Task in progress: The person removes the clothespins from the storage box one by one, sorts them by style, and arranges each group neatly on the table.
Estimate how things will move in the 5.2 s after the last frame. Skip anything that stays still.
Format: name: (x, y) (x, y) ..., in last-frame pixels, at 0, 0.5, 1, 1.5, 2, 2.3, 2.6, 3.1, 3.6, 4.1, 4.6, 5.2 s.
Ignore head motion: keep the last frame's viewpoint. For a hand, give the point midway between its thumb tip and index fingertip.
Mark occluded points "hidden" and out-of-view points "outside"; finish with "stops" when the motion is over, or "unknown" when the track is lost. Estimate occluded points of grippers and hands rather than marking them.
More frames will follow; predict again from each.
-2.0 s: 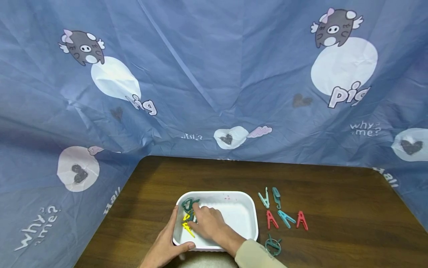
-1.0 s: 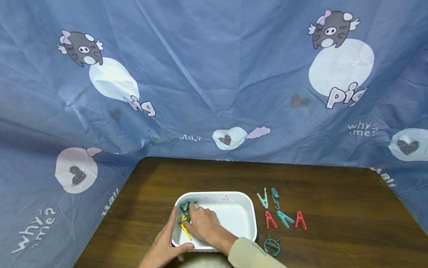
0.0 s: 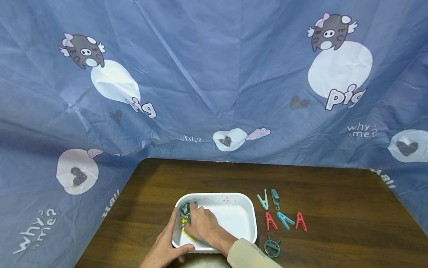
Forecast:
dark green ring clothespin: (187, 219) (186, 221) (186, 222) (186, 222) (188, 222) (192, 219) (197, 215) (201, 212) (207, 209) (226, 201) (257, 201) (293, 229)
right hand: (191, 214) (192, 214) (193, 215) (194, 214) (196, 213) (198, 211) (201, 208) (205, 205) (211, 202) (228, 196) (260, 196) (295, 224)

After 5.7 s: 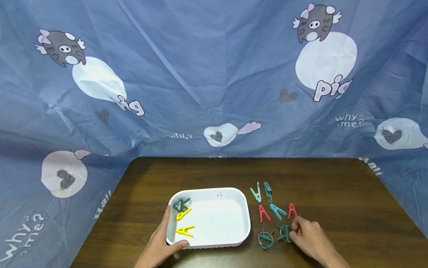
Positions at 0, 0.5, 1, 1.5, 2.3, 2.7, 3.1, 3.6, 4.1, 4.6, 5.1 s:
right hand: (288, 228) (288, 232) (286, 220) (256, 201) (212, 196) (200, 198) (191, 199) (188, 198) (181, 198) (180, 198) (180, 202)

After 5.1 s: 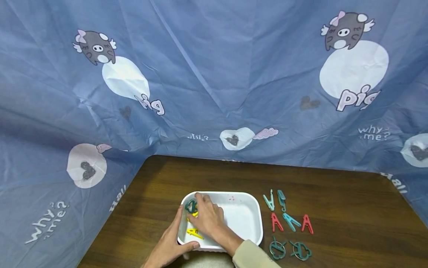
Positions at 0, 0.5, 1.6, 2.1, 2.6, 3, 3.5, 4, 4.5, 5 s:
dark green ring clothespin: (191, 206) (190, 208) (189, 211) (192, 211) (200, 208) (207, 207) (211, 207) (215, 207) (223, 206) (235, 205)
right hand: (192, 202) (190, 205) (189, 208) (191, 207) (199, 203) (204, 202) (208, 203) (211, 203) (218, 203) (230, 201)

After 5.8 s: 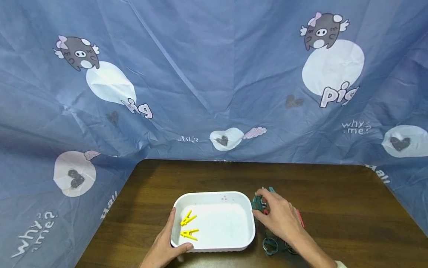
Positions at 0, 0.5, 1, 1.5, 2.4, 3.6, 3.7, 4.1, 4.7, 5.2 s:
dark green ring clothespin: (259, 203) (276, 204) (286, 207) (295, 212) (312, 231) (313, 243) stops
right hand: (249, 200) (267, 200) (276, 204) (286, 207) (301, 228) (299, 240) (299, 240) (299, 241) (295, 228) (267, 211)

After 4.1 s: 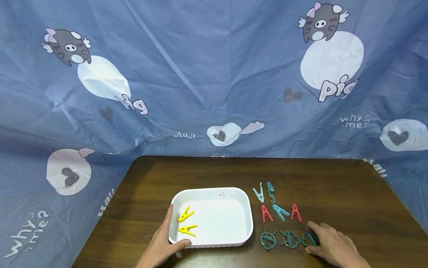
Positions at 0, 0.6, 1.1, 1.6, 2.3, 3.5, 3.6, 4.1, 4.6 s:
right hand: (297, 236) (293, 223) (264, 206) (230, 200) (204, 198) (189, 208) (189, 209) (186, 210) (185, 209)

